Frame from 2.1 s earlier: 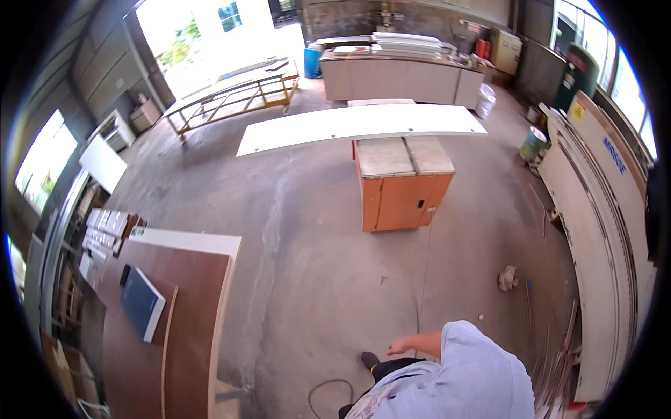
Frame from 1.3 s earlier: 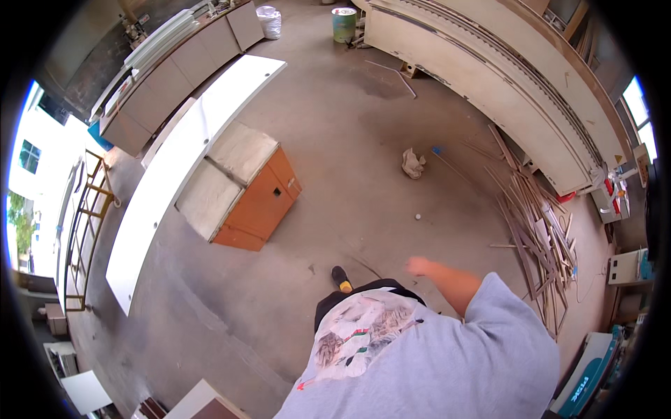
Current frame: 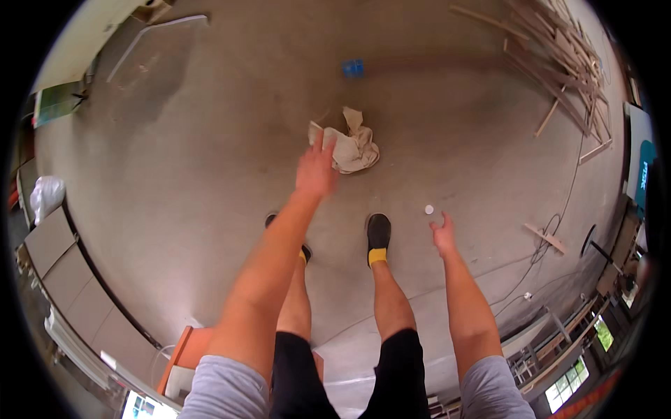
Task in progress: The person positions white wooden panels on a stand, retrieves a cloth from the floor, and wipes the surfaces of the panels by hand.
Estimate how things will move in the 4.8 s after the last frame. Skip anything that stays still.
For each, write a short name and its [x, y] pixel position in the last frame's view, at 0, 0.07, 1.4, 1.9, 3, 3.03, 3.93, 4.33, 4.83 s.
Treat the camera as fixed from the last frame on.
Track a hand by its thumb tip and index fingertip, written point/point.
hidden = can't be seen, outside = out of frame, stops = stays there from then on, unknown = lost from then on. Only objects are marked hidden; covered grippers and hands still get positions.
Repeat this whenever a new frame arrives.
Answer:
small white bottle cap: [429, 209] [429, 209] [396, 361] hidden hidden hidden [29, 257] [33, 269] hidden
left hand: [341, 173]/[340, 142] [357, 152]/[349, 118] unknown
right hand: [437, 224]/[449, 214] [439, 218]/[456, 206] [411, 310]/[419, 293] [90, 73]/[91, 83] unknown

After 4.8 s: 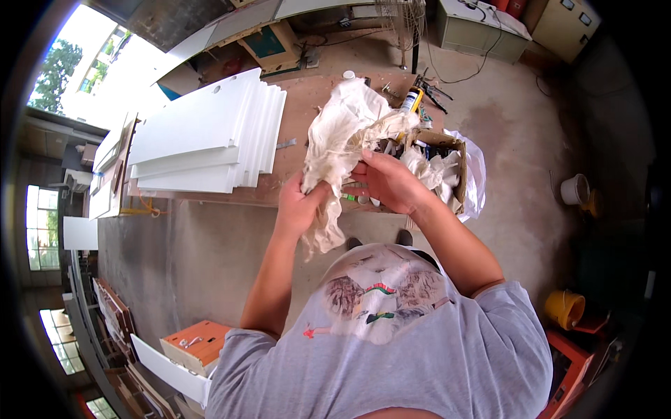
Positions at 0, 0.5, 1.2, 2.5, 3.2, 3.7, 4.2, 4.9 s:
crumpled beige cloth: [341, 131] [364, 145] [438, 164] [551, 246] [534, 177] [429, 150] [427, 183] [427, 183]
off-white cloth: [430, 171] hidden hidden [429, 138] [361, 109] [318, 84] [384, 126] [372, 130]
left hand: [337, 186]/[336, 170] [286, 120]/[288, 126] [364, 133]/[381, 104] [396, 119]/[402, 121] [318, 97]/[318, 89] [262, 118]/[293, 93] [353, 188]/[373, 149] [299, 141]/[300, 103]
right hand: [360, 161]/[346, 161] [432, 186]/[427, 154] [509, 234]/[512, 202] [568, 261]/[570, 254] [551, 195]/[561, 184] [423, 191]/[419, 177] [417, 128]/[404, 116] [485, 110]/[477, 114]

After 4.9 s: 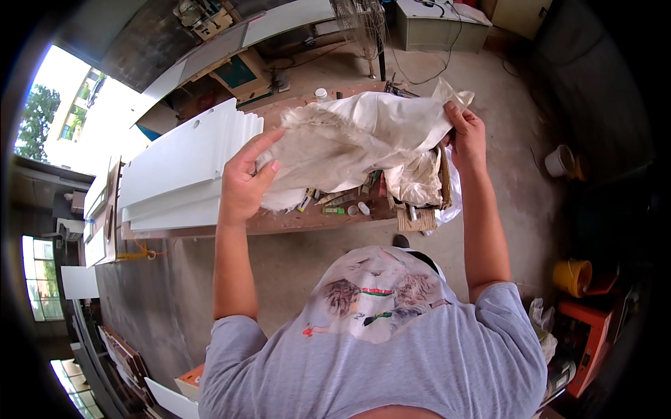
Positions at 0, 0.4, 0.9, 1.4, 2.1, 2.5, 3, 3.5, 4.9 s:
off-white cloth: [351, 141] [313, 135] [243, 153] [354, 115] [318, 162] [252, 235] [210, 265] [213, 285] [258, 270]
left hand: [285, 163]/[281, 126] [220, 156]/[212, 132] [177, 193]/[150, 128] [324, 155]/[298, 125] [195, 162]/[208, 155] [191, 213]/[193, 196] [130, 273]/[128, 263] [159, 293]/[151, 289] [239, 317]/[240, 297]
right hand: [454, 104]/[447, 108] [423, 102]/[428, 126] [221, 112]/[214, 118] [322, 50]/[301, 53] [472, 114]/[470, 126] [287, 184]/[281, 172] [260, 220]/[263, 212] [238, 229]/[239, 234] [314, 149]/[315, 140]

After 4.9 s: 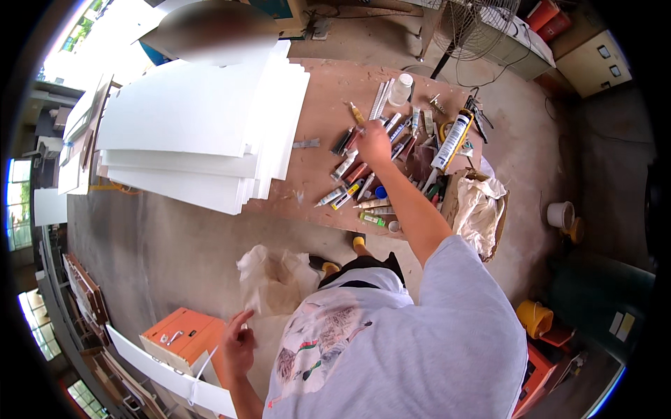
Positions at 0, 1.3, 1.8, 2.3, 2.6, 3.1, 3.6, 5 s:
off-white cloth: [275, 281] [281, 250] [270, 259] [253, 281] [255, 284] [244, 277] [257, 281] [303, 289]
small black folding knife: hidden [455, 66] [333, 228] [284, 283] [250, 309] [253, 310] [364, 171] hidden
left hand: [250, 334]/[253, 313] [253, 301]/[254, 278] [250, 288]/[249, 267] [246, 304]/[240, 277] [251, 307]/[244, 279] [260, 308]/[255, 283] [236, 299]/[225, 266] [266, 298]/[269, 284]
right hand: [365, 136]/[369, 125] [457, 73]/[458, 74] [348, 225]/[339, 220] [292, 294]/[288, 280] [282, 314]/[270, 315] [272, 313]/[268, 311] [374, 191]/[374, 189] [304, 276]/[314, 280]

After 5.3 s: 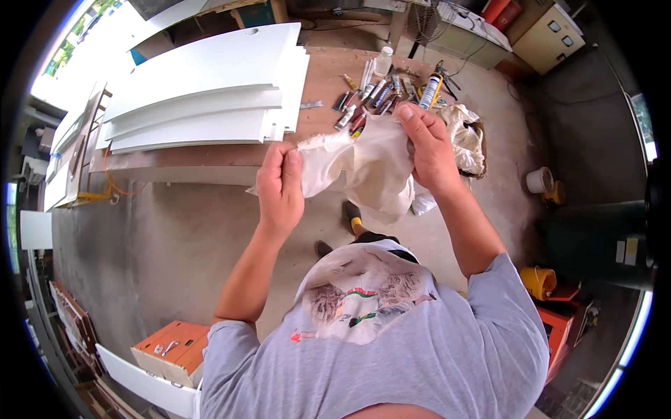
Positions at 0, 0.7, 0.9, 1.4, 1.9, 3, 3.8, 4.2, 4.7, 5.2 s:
off-white cloth: [362, 162] [550, 274] [530, 279] [484, 295] [521, 270] [546, 92] [543, 156] [472, 296] [332, 357] [279, 234]
torn off-white cloth piece: hidden [115, 136] [98, 191] [487, 151] [489, 147] [470, 140] [470, 140] [470, 140] hidden hidden
left hand: [304, 152]/[306, 158] [100, 143]/[101, 148] [144, 117]/[145, 117] [453, 138]/[455, 134] [472, 154]/[472, 146] [550, 88]/[543, 83] [544, 172]/[537, 167] [470, 310]/[464, 311] [337, 353]/[330, 341] [277, 341]/[277, 340]
right hand: [405, 105]/[405, 133] [573, 301]/[569, 307] [545, 294]/[537, 295] [513, 296]/[505, 302] [538, 263]/[534, 272] [566, 115]/[560, 111] [551, 145]/[539, 146] [500, 235]/[484, 229] [326, 356]/[323, 370] [257, 235]/[266, 231]

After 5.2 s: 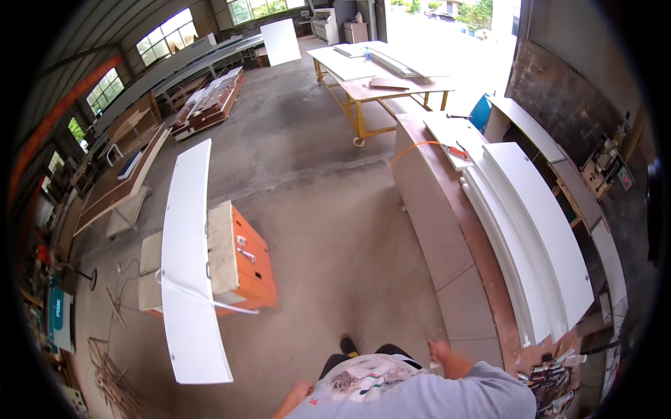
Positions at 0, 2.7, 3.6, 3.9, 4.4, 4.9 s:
off-white cloth: [435, 362] [488, 86] hidden hidden hidden hidden
left hand: [317, 387]/[316, 384] [420, 78]/[420, 79] [436, 83]/[428, 80] [438, 84]/[430, 82] [440, 84]/[435, 81] [437, 111]/[436, 115]
right hand: [427, 344]/[430, 349] [490, 85]/[493, 86] [500, 121]/[501, 122] [496, 110]/[497, 111] [468, 89]/[467, 90] [438, 86]/[439, 89]

